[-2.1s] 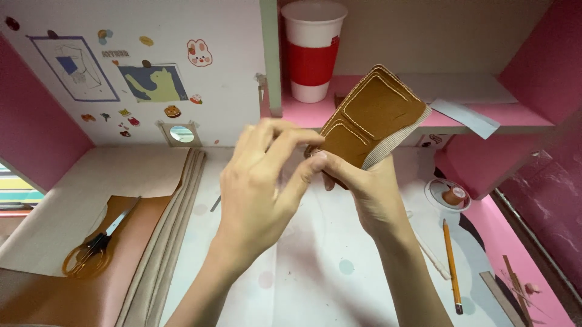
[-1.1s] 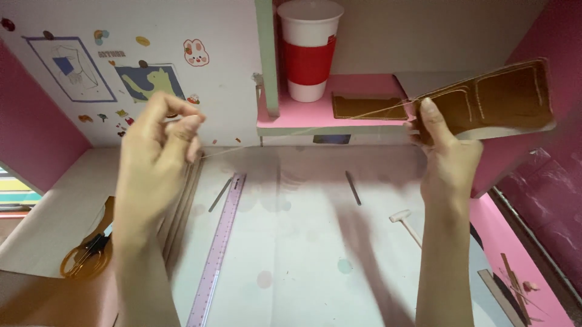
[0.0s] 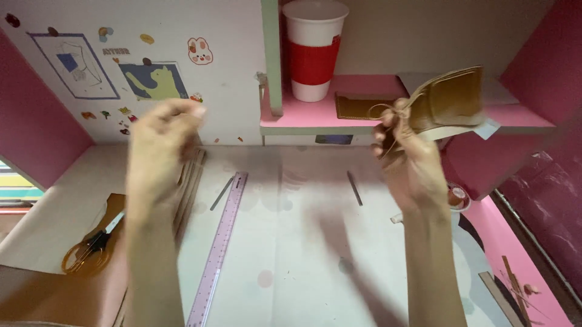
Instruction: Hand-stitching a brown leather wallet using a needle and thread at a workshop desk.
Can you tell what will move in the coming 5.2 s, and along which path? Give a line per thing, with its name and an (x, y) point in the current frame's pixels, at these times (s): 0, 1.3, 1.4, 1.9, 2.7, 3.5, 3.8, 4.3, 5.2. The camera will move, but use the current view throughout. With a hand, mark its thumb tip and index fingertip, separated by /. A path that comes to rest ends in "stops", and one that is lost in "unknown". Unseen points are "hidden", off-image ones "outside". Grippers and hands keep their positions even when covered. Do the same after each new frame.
brown leather wallet: (439, 107) (365, 124) (360, 126) (378, 124) (386, 128) (398, 122) (395, 122) (387, 125) (380, 132)
sewing needle with thread: (199, 109) (302, 143) (300, 143) (296, 136) (323, 154) (374, 226) (366, 205) (313, 163) (310, 154)
left hand: (201, 110)/(201, 109) (295, 152)/(302, 149) (292, 151)/(300, 149) (289, 140)/(281, 118) (321, 162)/(321, 165) (375, 235)/(366, 243) (362, 226)/(360, 213) (305, 162)/(325, 161) (309, 157)/(302, 166)
right hand: (401, 115)/(397, 107) (334, 139)/(327, 136) (328, 142)/(322, 138) (331, 138)/(335, 137) (332, 137)/(342, 136) (345, 130)/(353, 128) (347, 125)/(356, 123) (342, 130)/(359, 112) (335, 136)/(349, 125)

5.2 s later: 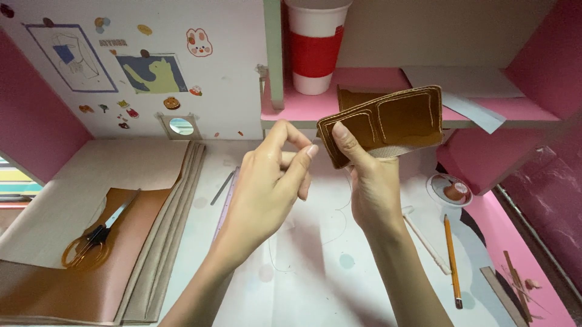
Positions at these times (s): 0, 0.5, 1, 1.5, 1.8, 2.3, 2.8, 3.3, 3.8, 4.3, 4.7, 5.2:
brown leather wallet: (384, 124) (386, 135) (383, 127) (361, 126) (362, 125) (394, 113) (475, 98) (554, 111) (476, 102) (377, 119) (371, 121) (371, 121)
sewing needle with thread: (312, 147) (308, 146) (310, 143) (296, 136) (255, 134) (167, 92) (104, 95) (85, 108) (183, 114) (305, 133) (312, 135) (316, 137)
left hand: (311, 150)/(304, 159) (310, 147)/(300, 156) (297, 129)/(309, 141) (286, 126)/(290, 133) (241, 111)/(238, 111) (154, 83)/(169, 85) (98, 88)/(109, 98) (76, 107)/(90, 110) (177, 112)/(185, 93) (297, 132)/(307, 137) (301, 135)/(314, 136) (301, 139)/(315, 142)
right hand: (338, 128)/(352, 118) (329, 138)/(333, 131) (327, 139)/(327, 138) (317, 139)/(327, 142) (324, 138)/(327, 138) (361, 119)/(362, 115) (448, 97)/(449, 98) (536, 95)/(531, 100) (447, 97)/(450, 94) (339, 129)/(343, 123) (333, 132)/(340, 124) (331, 136)/(333, 134)

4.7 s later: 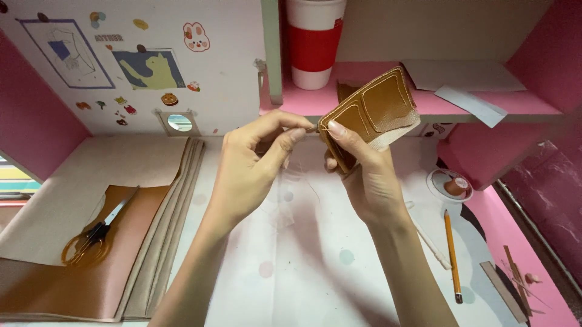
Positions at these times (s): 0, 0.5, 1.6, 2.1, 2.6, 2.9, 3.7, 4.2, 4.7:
brown leather wallet: (371, 115) (371, 115) (369, 114) (368, 113) (364, 114) (367, 115) (473, 91) (514, 95) (443, 97)
sewing needle with thread: (311, 130) (315, 132) (306, 139) (315, 139) (310, 148) (311, 146) (177, 104) (103, 111) (176, 105)
left hand: (300, 131)/(313, 132) (300, 134)/(314, 137) (301, 138)/(303, 126) (311, 137)/(313, 139) (304, 145)/(307, 146) (307, 139)/(308, 151) (176, 99)/(175, 110) (99, 115)/(101, 123) (177, 105)/(181, 106)
right hand: (333, 127)/(340, 119) (331, 131)/(333, 129) (315, 138)/(325, 141) (310, 139)/(324, 150) (307, 143)/(323, 153) (305, 141)/(322, 148) (411, 95)/(430, 108) (456, 87)/(465, 88) (416, 99)/(404, 95)

